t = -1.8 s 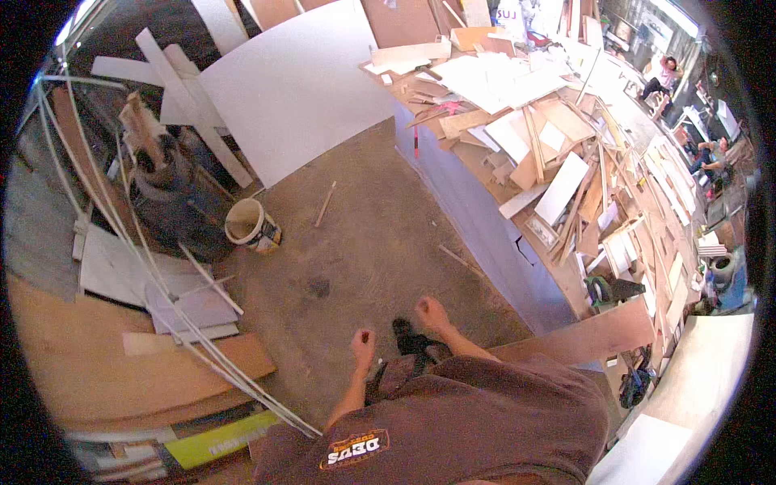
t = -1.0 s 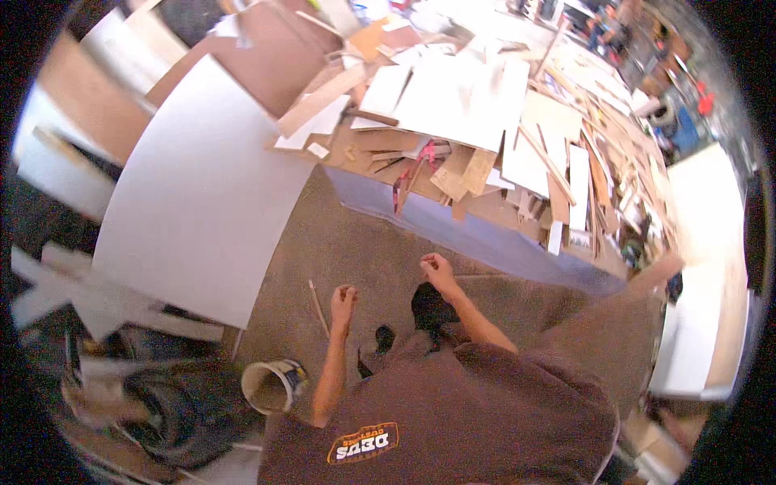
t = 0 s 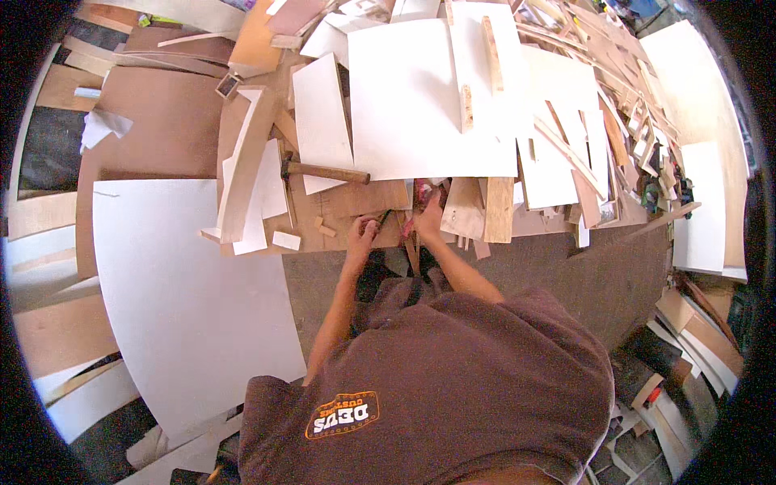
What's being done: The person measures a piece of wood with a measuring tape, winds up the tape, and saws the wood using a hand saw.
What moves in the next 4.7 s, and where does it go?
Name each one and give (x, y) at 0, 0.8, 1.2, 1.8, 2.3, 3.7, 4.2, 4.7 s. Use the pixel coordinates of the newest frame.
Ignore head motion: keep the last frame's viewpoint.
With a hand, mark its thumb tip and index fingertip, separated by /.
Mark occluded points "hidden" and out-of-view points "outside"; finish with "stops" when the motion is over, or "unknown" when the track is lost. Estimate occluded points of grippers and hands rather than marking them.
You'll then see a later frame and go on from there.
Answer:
pink measuring tape: (424, 190) (426, 207) (440, 209) (448, 201) (429, 230) (494, 331) (575, 399) (635, 392)
left hand: (373, 222)/(375, 218) (397, 206)/(395, 200) (407, 199)/(408, 190) (399, 205)/(397, 185) (421, 252)/(420, 181) (453, 312)/(455, 301) (571, 379)/(569, 377) (629, 378)/(632, 374)
right hand: (408, 206)/(436, 187) (431, 205)/(430, 203) (448, 207)/(446, 201) (476, 202)/(475, 189) (467, 219)/(461, 202) (527, 334)/(532, 325) (570, 394)/(586, 388) (632, 393)/(632, 388)

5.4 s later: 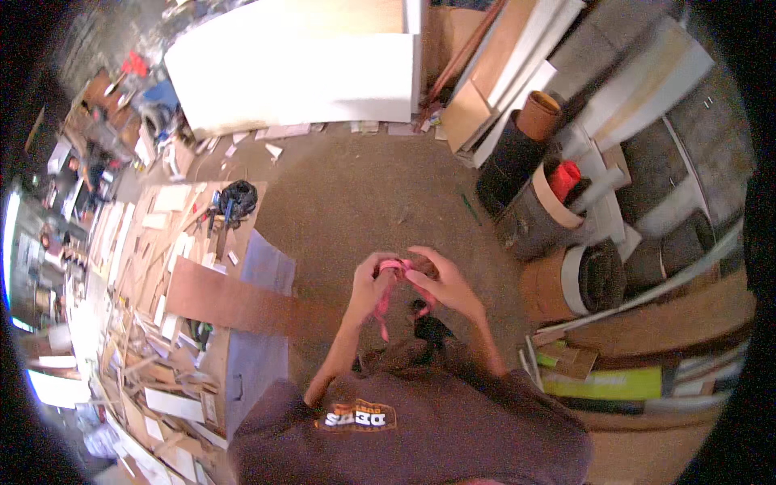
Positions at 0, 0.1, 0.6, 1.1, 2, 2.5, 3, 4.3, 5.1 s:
pink measuring tape: (393, 270) (399, 227) (358, 118) (306, 84) (215, 84) (175, 120) (140, 158) (118, 182) (114, 173)
left hand: (390, 262)/(395, 255) (386, 227)/(391, 217) (355, 116)/(353, 110) (296, 100)/(298, 103) (205, 99)/(206, 101) (173, 120)/(174, 121) (147, 161)/(150, 163) (120, 188)/(117, 198) (127, 166)/(123, 175)
right hand: (414, 268)/(414, 248) (398, 235)/(397, 215) (362, 114)/(361, 110) (304, 72)/(302, 78) (211, 84)/(210, 86) (174, 119)/(175, 122) (135, 152)/(138, 151) (110, 182)/(111, 184) (110, 169)/(107, 172)

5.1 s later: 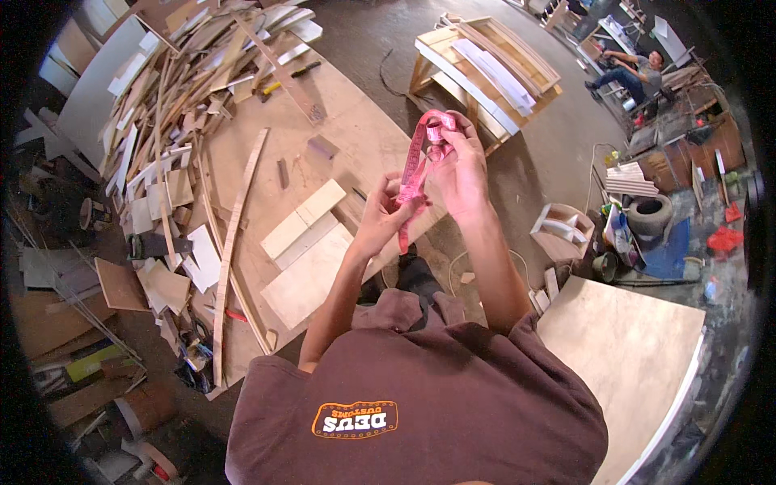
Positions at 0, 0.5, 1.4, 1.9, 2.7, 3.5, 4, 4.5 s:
pink measuring tape: (424, 139) (460, 205) (524, 207) (498, 225) (475, 274) (395, 307) (301, 295) (296, 301)
left hand: (417, 200)/(412, 174) (447, 212)/(448, 188) (480, 253)/(487, 225) (454, 247)/(453, 243) (475, 268)/(475, 267) (381, 312)/(384, 310) (283, 303)/(287, 301) (281, 305)/(282, 306)
right hand: (445, 129)/(447, 113) (472, 210)/(478, 179) (543, 222)/(558, 193) (522, 224)/(519, 207) (490, 256)/(487, 242) (397, 307)/(395, 300) (310, 294)/(317, 285) (301, 297)/(305, 293)

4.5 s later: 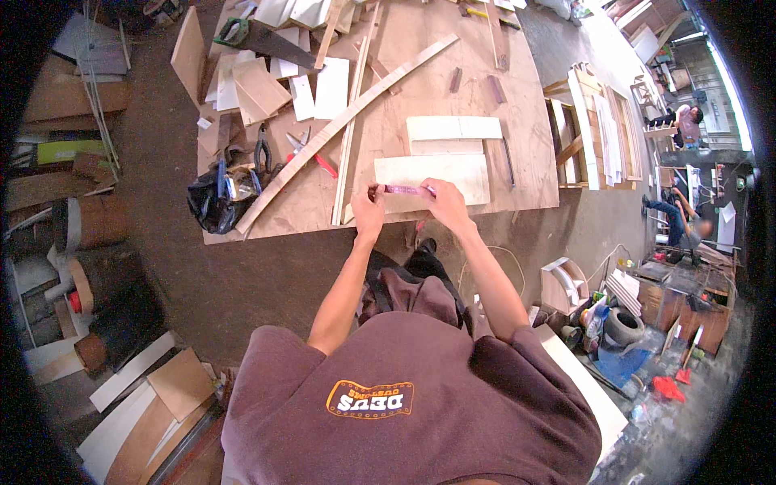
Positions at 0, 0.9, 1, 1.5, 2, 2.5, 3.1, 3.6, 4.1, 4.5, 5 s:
pink measuring tape: (406, 190) (399, 174) (397, 177) (399, 176) (420, 178) (425, 172) stops
left hand: (383, 185)/(379, 187) (377, 174)/(373, 176) stops
right hand: (421, 190)/(424, 189) (410, 179)/(407, 169) (410, 180)/(407, 171) (413, 173)/(417, 169) (438, 179)/(445, 180) (453, 171)/(466, 172) (468, 169)/(479, 170) stops

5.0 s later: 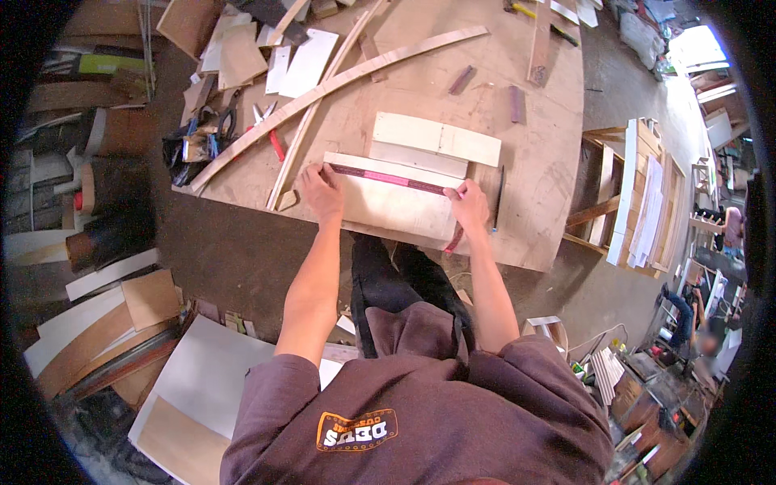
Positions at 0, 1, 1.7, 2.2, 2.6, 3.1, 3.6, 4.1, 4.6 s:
left hand: (327, 167)/(321, 168) (326, 166)/(319, 167) (326, 166)/(318, 165) (415, 177)/(389, 153) (436, 189)/(396, 153) stops

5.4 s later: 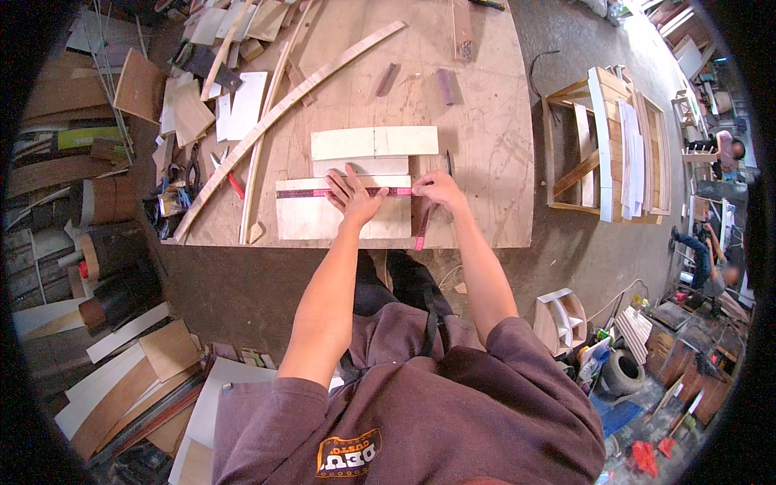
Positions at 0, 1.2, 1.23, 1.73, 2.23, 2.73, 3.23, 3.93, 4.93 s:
pink measuring tape: (356, 192) (354, 191) (355, 192) (353, 192) (362, 182) (369, 198) (335, 217) (293, 231) (391, 168)
right hand: (415, 191)/(415, 189) (413, 191)/(413, 190) (414, 191)/(414, 190) (412, 192)/(411, 190) (414, 180)/(415, 177) (411, 202)/(415, 198) (357, 230)/(358, 228) (338, 247)/(340, 243) (481, 175)/(488, 174)

